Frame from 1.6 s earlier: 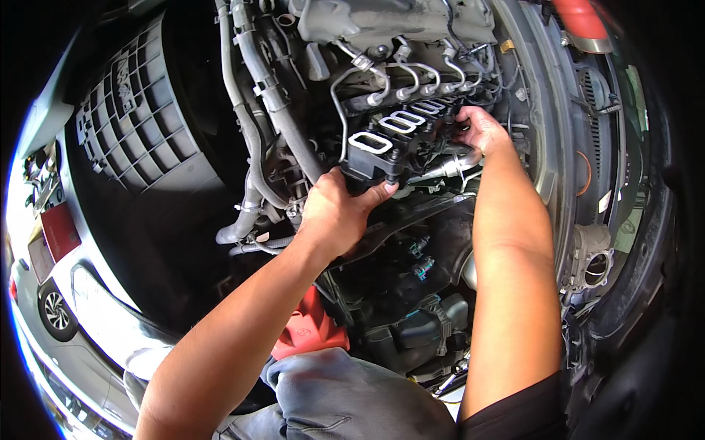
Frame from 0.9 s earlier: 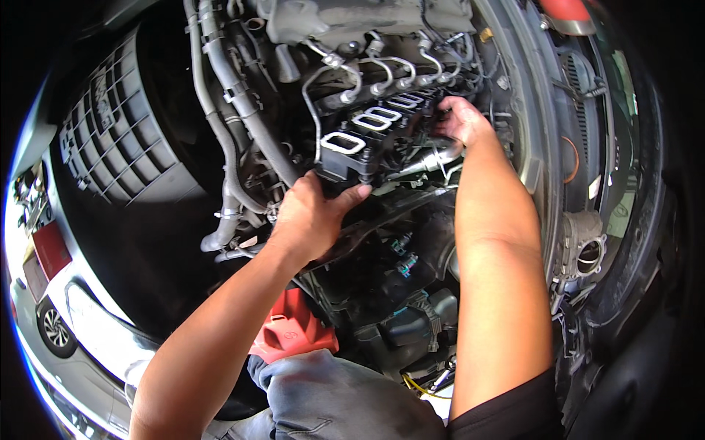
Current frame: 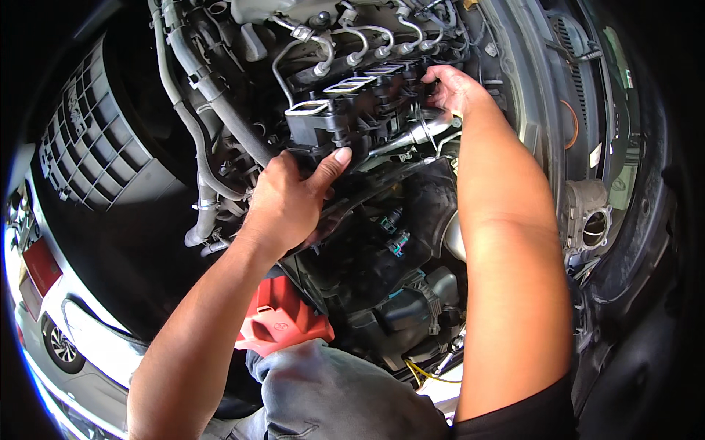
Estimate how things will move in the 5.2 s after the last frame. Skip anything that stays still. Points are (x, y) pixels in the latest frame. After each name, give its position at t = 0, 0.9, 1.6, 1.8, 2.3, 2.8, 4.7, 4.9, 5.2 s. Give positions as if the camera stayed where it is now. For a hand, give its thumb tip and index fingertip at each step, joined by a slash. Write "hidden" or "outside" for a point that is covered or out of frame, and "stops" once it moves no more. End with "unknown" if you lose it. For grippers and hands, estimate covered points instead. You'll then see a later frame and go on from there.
black plastic intake manifold: (358, 112) (371, 105) (390, 101) (384, 104) (368, 108) (378, 99) hidden hidden hidden
left hand: (346, 155)/(307, 191) (359, 147)/(314, 166) (367, 145)/(322, 160) (359, 149)/(317, 163) (352, 156)/(307, 171) (355, 147)/(314, 167) (147, 345)/(119, 356) (146, 344)/(117, 353) unknown
right hand: (422, 78)/(419, 82) (435, 67)/(433, 72) (442, 72)/(444, 76) (440, 67)/(441, 70) (429, 74)/(427, 78) (427, 70)/(427, 76) (444, 26)/(455, 13) unknown

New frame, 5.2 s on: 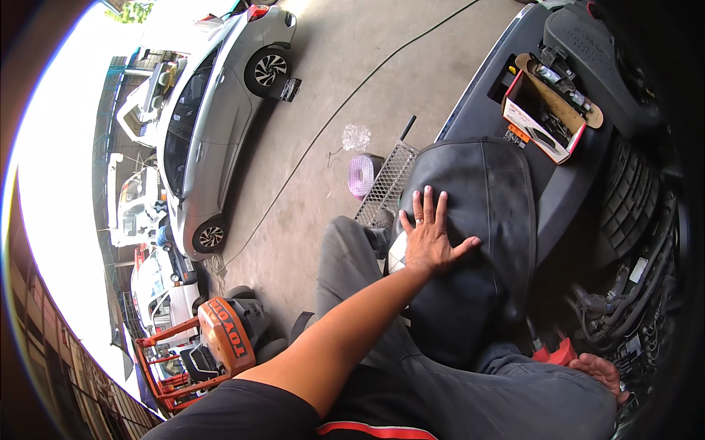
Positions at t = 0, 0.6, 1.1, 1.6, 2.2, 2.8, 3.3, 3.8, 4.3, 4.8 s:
black plastic intake manifold: hidden hidden (636, 356) (636, 356) (636, 356) (626, 353) (621, 339) (622, 348) stops
right hand: (630, 393)/(599, 351) (628, 396)/(625, 372) (603, 401)/(602, 394) (536, 408)/(537, 397) outside (643, 363)/(641, 365) (642, 357)/(640, 360) (636, 358)/(627, 368) (631, 372)/(629, 369) (556, 427)/outside

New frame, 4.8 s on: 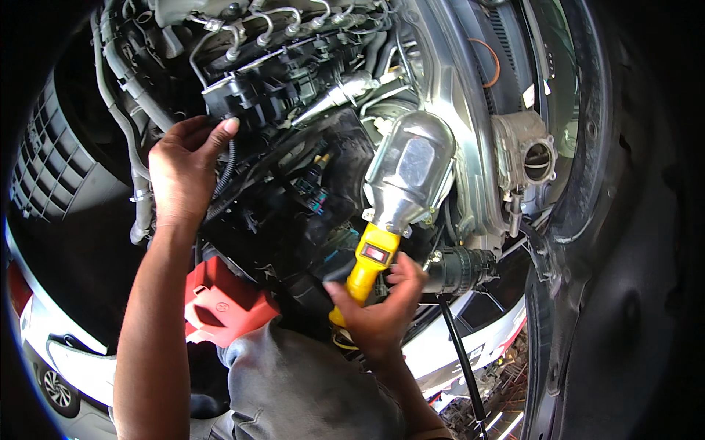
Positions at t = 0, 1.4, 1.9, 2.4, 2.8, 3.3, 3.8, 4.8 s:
black plastic intake manifold: (281, 86) (281, 86) (276, 88) (282, 89) (285, 87) (291, 86) (304, 87) (293, 86)
work light with yellow handle: (378, 247) (443, 236) hidden hidden hidden hidden hidden hidden
left hand: (235, 123)/(206, 123) (249, 133)/(221, 146) (256, 123)/(240, 143) (259, 138)/(233, 148) (262, 135)/(230, 153) (261, 140)/(237, 155) (214, 113)/(195, 103) (236, 123)/(221, 120)
right hand: (338, 279)/(404, 248) (432, 229)/(448, 202) (336, 73)/(337, 70) (348, 44)/(344, 55) (349, 43)/(345, 52) (352, 42)/(352, 48) stops

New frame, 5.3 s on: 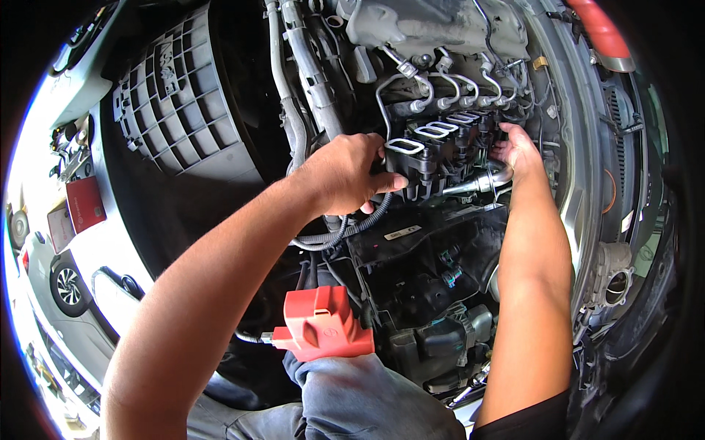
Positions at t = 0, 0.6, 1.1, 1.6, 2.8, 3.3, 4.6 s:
black plastic intake manifold: (446, 151) (442, 154) (439, 152) (439, 153) (435, 154) (432, 155) (425, 145)
left hand: (405, 184)/(376, 167) (409, 174)/(391, 171) (383, 208)/(375, 145) (400, 223)/(394, 208) (402, 201)/(369, 219) (393, 194)/(371, 205) (392, 181)/(375, 205)
right hand: (497, 122)/(495, 127) (494, 132)/(485, 133) (495, 134)/(485, 133) (497, 132)/(488, 132) (497, 126)/(488, 127) (499, 123)/(494, 123) (478, 123)/(483, 125)

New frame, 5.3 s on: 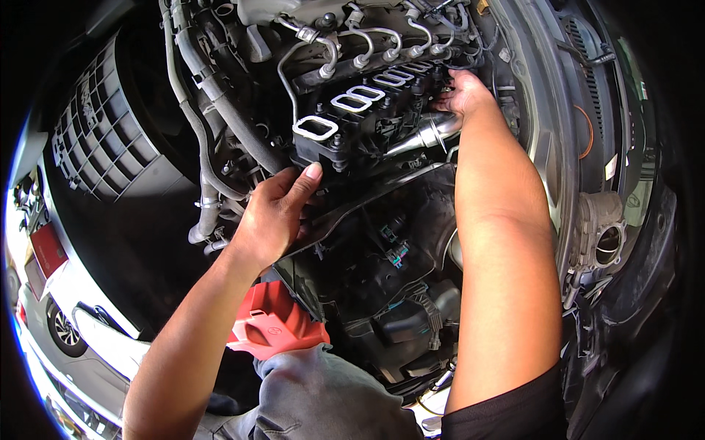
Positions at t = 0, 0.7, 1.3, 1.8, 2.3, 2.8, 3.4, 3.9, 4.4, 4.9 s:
silver metal pipe: (428, 135) (428, 135) (428, 135) (428, 135) (428, 135) (426, 139) (417, 157) (419, 159) (422, 158) (415, 158)
left hand: (315, 167)/(317, 193) (311, 174)/(317, 195) (319, 170)/(315, 200) (321, 171)/(316, 202) (321, 171)/(317, 195) (336, 174)/(320, 189) (335, 168)/(319, 187) (338, 166)/(323, 174) stops
right hand: (447, 68)/(439, 80) (447, 78)/(436, 82) (441, 74)/(439, 82) (450, 76)/(450, 79) (446, 78)/(446, 81) (446, 114)/(454, 116) (450, 145)/(443, 135) (449, 139)/(446, 146) (456, 155)/(453, 148) (453, 130)/(447, 129)

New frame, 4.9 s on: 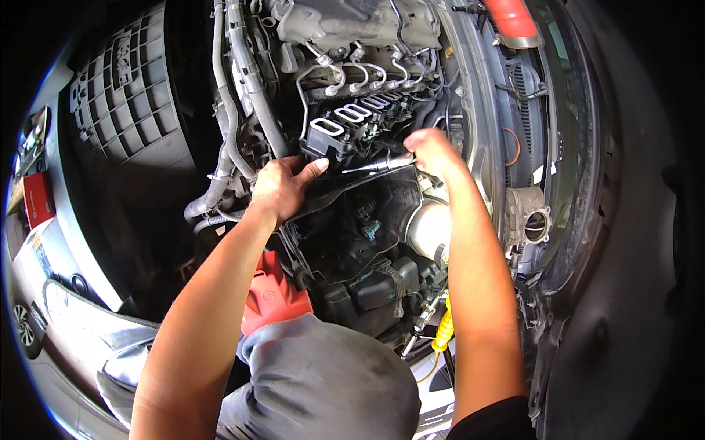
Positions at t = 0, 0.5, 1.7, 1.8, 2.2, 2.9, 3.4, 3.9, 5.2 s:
black plastic intake manifold: (359, 128) (352, 129) (355, 133) (356, 132) (353, 133) (352, 136) (353, 137) (349, 140) (344, 143)
left hand: (327, 162)/(305, 172) (315, 167)/(296, 185) (329, 163)/(308, 182) (332, 163)/(307, 182) (326, 164)/(307, 187) (331, 170)/(304, 190) (334, 167)/(309, 190) (328, 174)/(299, 192) (321, 178)/(300, 195)
right hand: (411, 148)/(406, 147) (402, 108)/(396, 112) (398, 98)/(393, 104) (396, 100)/(393, 107) (396, 101)/(391, 107) (398, 99)/(390, 102) (392, 98)/(389, 104) (392, 102)/(390, 106) (388, 100)/(386, 110)

